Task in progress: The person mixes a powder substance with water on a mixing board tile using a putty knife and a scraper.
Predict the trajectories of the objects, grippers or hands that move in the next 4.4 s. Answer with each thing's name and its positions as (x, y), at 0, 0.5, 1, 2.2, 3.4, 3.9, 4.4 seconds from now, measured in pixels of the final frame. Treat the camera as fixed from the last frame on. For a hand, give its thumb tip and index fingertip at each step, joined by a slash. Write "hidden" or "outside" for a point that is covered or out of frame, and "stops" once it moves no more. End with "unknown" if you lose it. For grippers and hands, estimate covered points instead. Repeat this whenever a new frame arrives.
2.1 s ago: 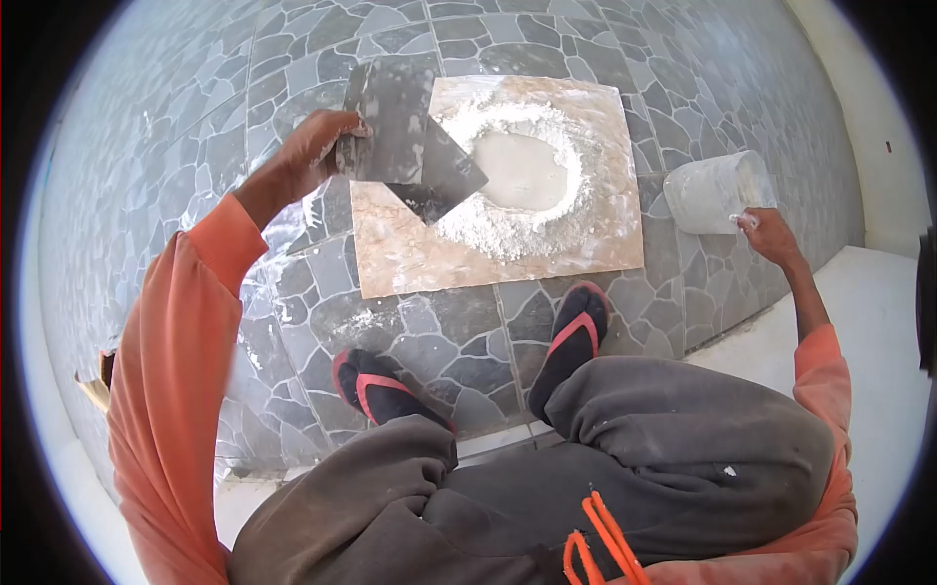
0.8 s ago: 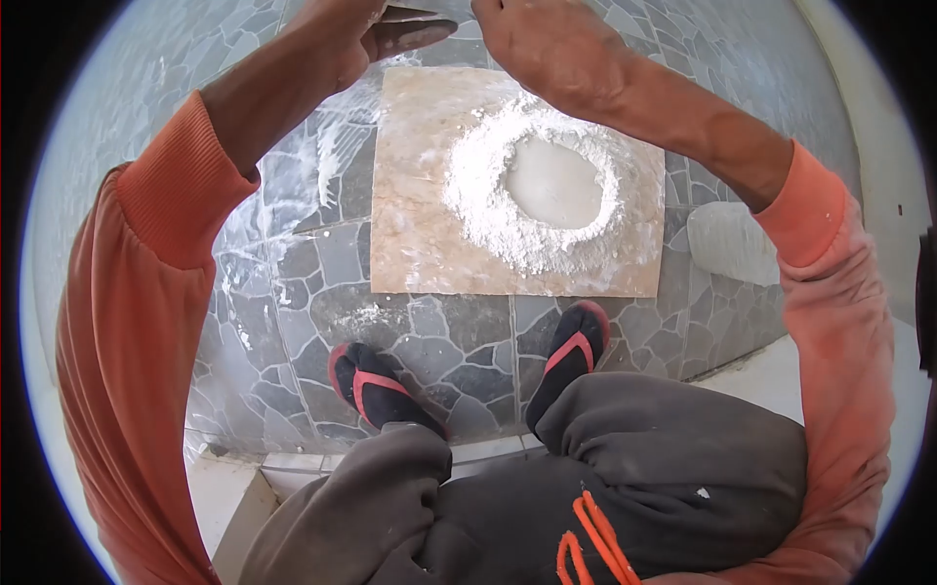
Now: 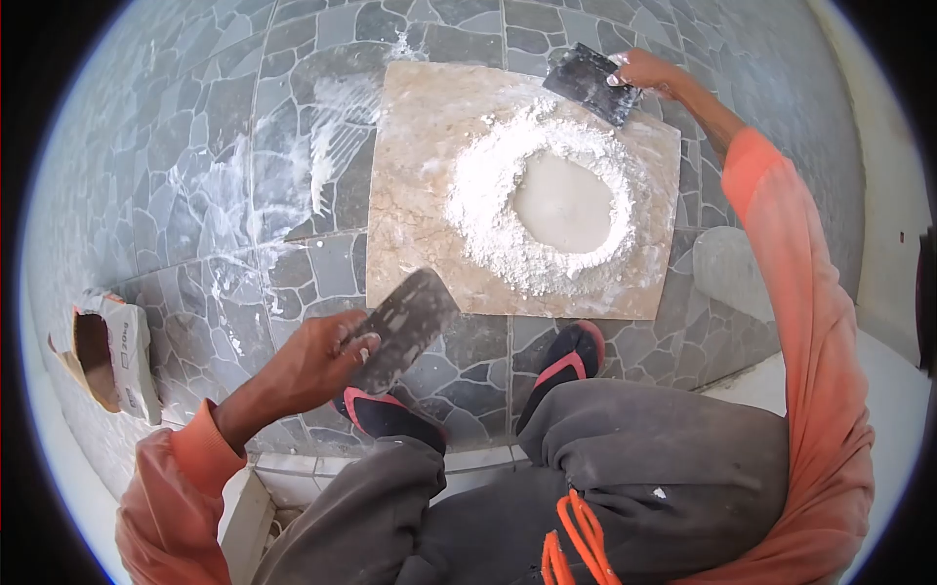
black rectangular scraper: (591, 83) (515, 103) (512, 124) (449, 137) (516, 140) (623, 132) (687, 164)
gray metal putty knife blade: (400, 329) (408, 336) (436, 355) (441, 383) (476, 388) (500, 394) (495, 389)
left hand: (373, 339)/(375, 336) (384, 351)/(381, 346) (414, 369)/(403, 361) (423, 391)/(414, 382) (456, 399)/(448, 378) (481, 412)/(466, 397) (476, 406)/(462, 391)
right hand: (610, 80)/(604, 74) (532, 90)/(518, 81) (541, 112)/(522, 92) (462, 112)/(429, 101) (549, 117)/(521, 103) (664, 137)/(642, 102) (707, 174)/(703, 143)

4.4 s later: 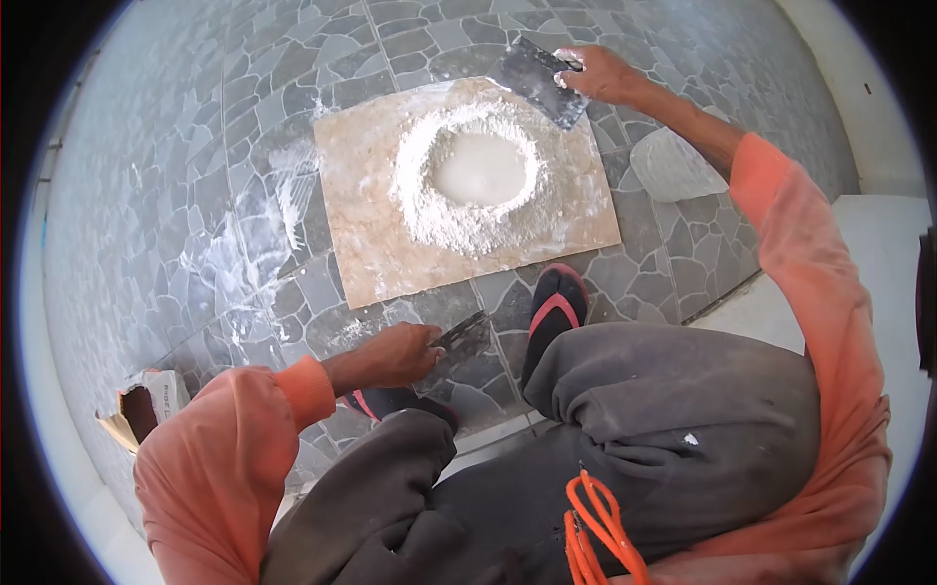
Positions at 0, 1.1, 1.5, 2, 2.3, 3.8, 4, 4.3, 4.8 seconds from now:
black rectangular scraper: (542, 82) (569, 105) (573, 103) (546, 110) (510, 191) (470, 296) (472, 296) (466, 299) (464, 299)
gray metal putty knife blade: (457, 335) (460, 328) (461, 328) (455, 309) (466, 274) (471, 323) stops
translucent plastic water jug: (678, 161) (678, 161) (678, 161) (678, 161) (678, 161) (684, 156) (685, 156) (687, 154) (657, 161)
left hand: (440, 353)/(430, 346) (442, 345)/(433, 340) (442, 340)/(435, 333) (430, 319)/(423, 310) (436, 293)/(427, 284) (438, 338)/(427, 338) stops
right hand: (558, 79)/(548, 60) (583, 98)/(577, 80) (588, 96)/(584, 75) (563, 106)/(556, 88) (540, 188)/(529, 178) (725, 188)/(734, 180) (713, 192)/(718, 186) (709, 182)/(714, 180) (689, 181)/(691, 175)

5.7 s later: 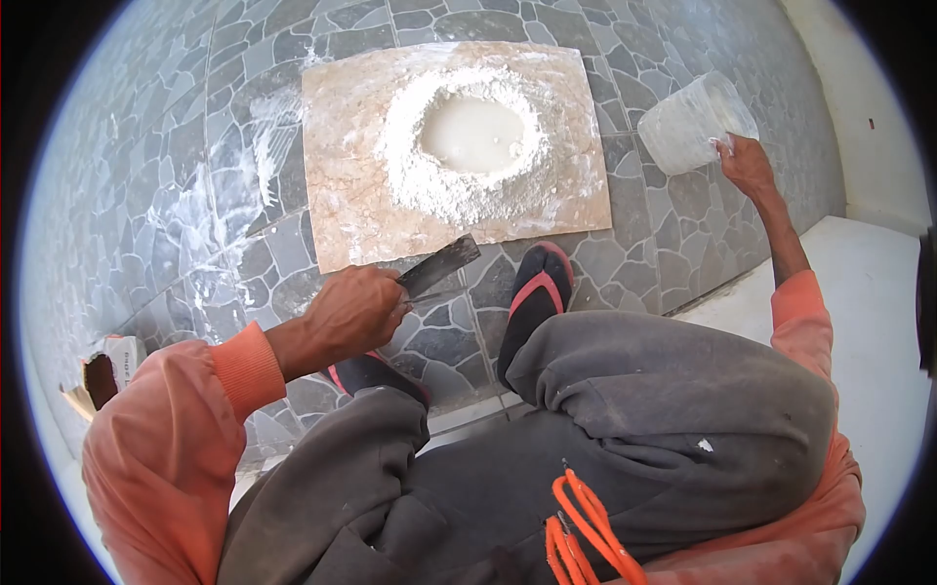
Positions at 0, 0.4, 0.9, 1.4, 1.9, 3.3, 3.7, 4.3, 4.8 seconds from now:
translucent plastic water jug: (695, 124) (698, 145) (687, 153) (625, 166) (593, 190) (592, 177) (647, 130) (679, 129) (625, 160)
right hand: (718, 142)/(724, 145) (716, 164)/(721, 162) (726, 156)/(729, 151) (663, 178)/(671, 167) (614, 205)/(642, 182) (619, 201)/(644, 177) (678, 140)/(696, 133) (708, 123)/(718, 121) (654, 163)/(668, 153)

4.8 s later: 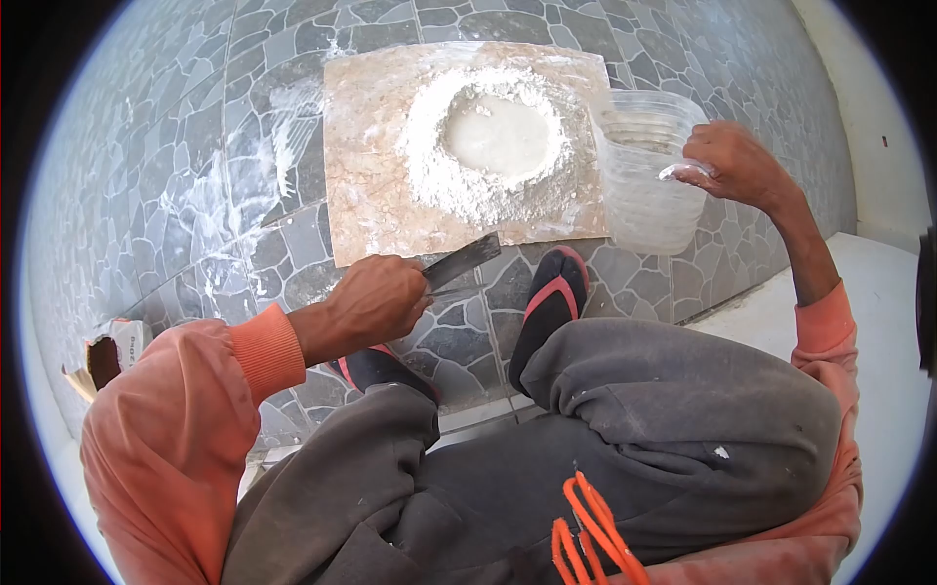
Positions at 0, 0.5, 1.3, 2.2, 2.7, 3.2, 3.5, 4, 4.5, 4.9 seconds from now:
black rectangular scraper: (460, 260) (458, 261) (456, 261) (461, 234) (467, 209) (486, 279) (590, 191) (626, 194) (589, 200) (582, 197)
gray metal putty knife blade: (455, 291) (455, 293) (452, 293) (458, 267) (461, 257) (502, 320) (464, 296) (448, 316) (412, 291) (403, 303)
translucent plastic water jug: (650, 170) (616, 179) (605, 185) (720, 130) (720, 164) stops
left hand: (425, 303)/(408, 301) (422, 303)/(406, 303) (418, 302)/(403, 304) (424, 280)/(416, 278) (435, 265)/(420, 262) (455, 323)/(456, 305) (432, 312)/(428, 296) (423, 328)/(422, 310) (389, 298)/(387, 283) (380, 311)/(377, 296)
right hand: (677, 174)/(691, 164) (632, 192)/(657, 169) (615, 202)/(636, 175) (746, 131)/(753, 140) (743, 173)/(757, 177) (516, 281)/(506, 256) (608, 192)/(605, 187) (635, 196)/(633, 184) (598, 201)/(597, 192) (589, 197)/(591, 182)

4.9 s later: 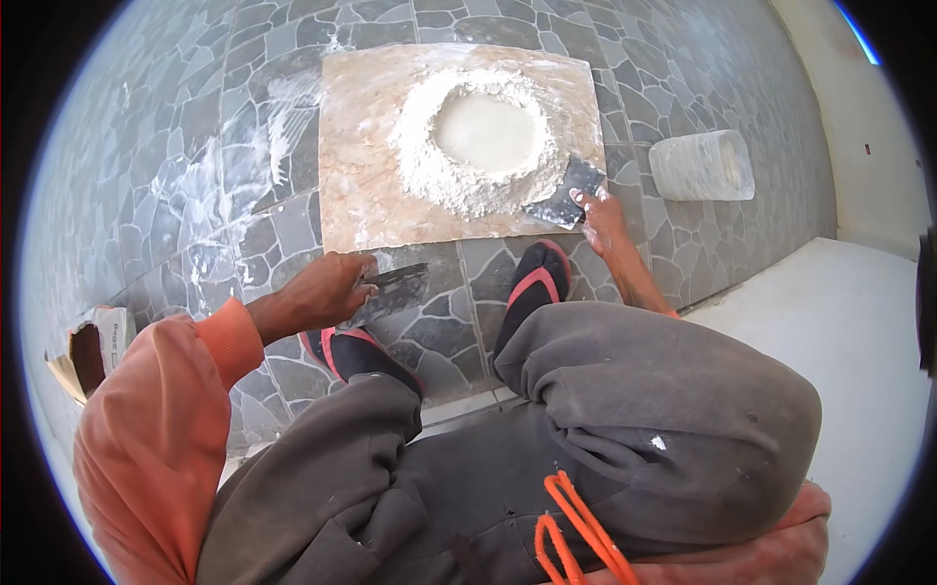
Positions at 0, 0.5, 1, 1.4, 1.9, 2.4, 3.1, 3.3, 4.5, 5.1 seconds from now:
black rectangular scraper: (565, 193) (559, 181) (553, 188) (541, 233) (506, 216) (497, 194) (478, 239) (465, 231) (486, 177) (563, 194)
gray metal putty knife blade: (392, 285) (401, 284) (405, 285) (404, 288) (408, 288) stops
left hand: (370, 292)/(367, 278) (380, 290)/(378, 271) (386, 290)/(386, 271) (384, 293)/(382, 277) (387, 296)/(385, 275) stops
right hand: (573, 193)/(574, 179) (567, 179)/(566, 169) (566, 184)/(566, 176) (558, 233)/(553, 233) (521, 214)/(513, 211) (511, 192)/(503, 188) (497, 241)/(489, 240) (484, 236)/(476, 238) (520, 173)/(508, 173) (580, 190)/(574, 189)

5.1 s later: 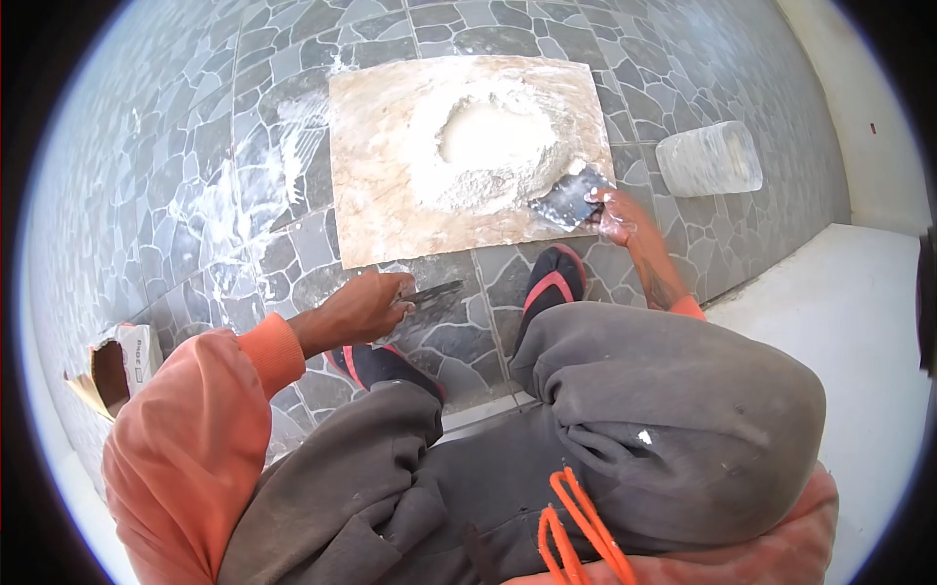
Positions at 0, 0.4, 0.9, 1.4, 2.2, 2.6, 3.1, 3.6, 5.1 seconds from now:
black rectangular scraper: (572, 197) (574, 180) (572, 127) (615, 133) (599, 134) (595, 135) (587, 124) (574, 109) (548, 80)
gray metal putty knife blade: (430, 297) (429, 298) (427, 300) (440, 283) (444, 285) (449, 280) (452, 277) (449, 281) (446, 266)
left hand: (408, 308)/(407, 289) (407, 309)/(404, 292) (406, 310)/(402, 296) (419, 291)/(418, 278) (421, 296)/(418, 276) (429, 291)/(426, 274) (430, 289)/(429, 275) (429, 289)/(426, 277) (424, 276)/(423, 262)
right hand: (588, 193)/(583, 192) (583, 171)/(583, 175) (578, 112)/(582, 117) (622, 119)/(619, 119) (597, 118)/(595, 117) (593, 119)/(591, 118) (583, 107)/(583, 106) (571, 94)/(565, 85) (543, 65)/(541, 63)

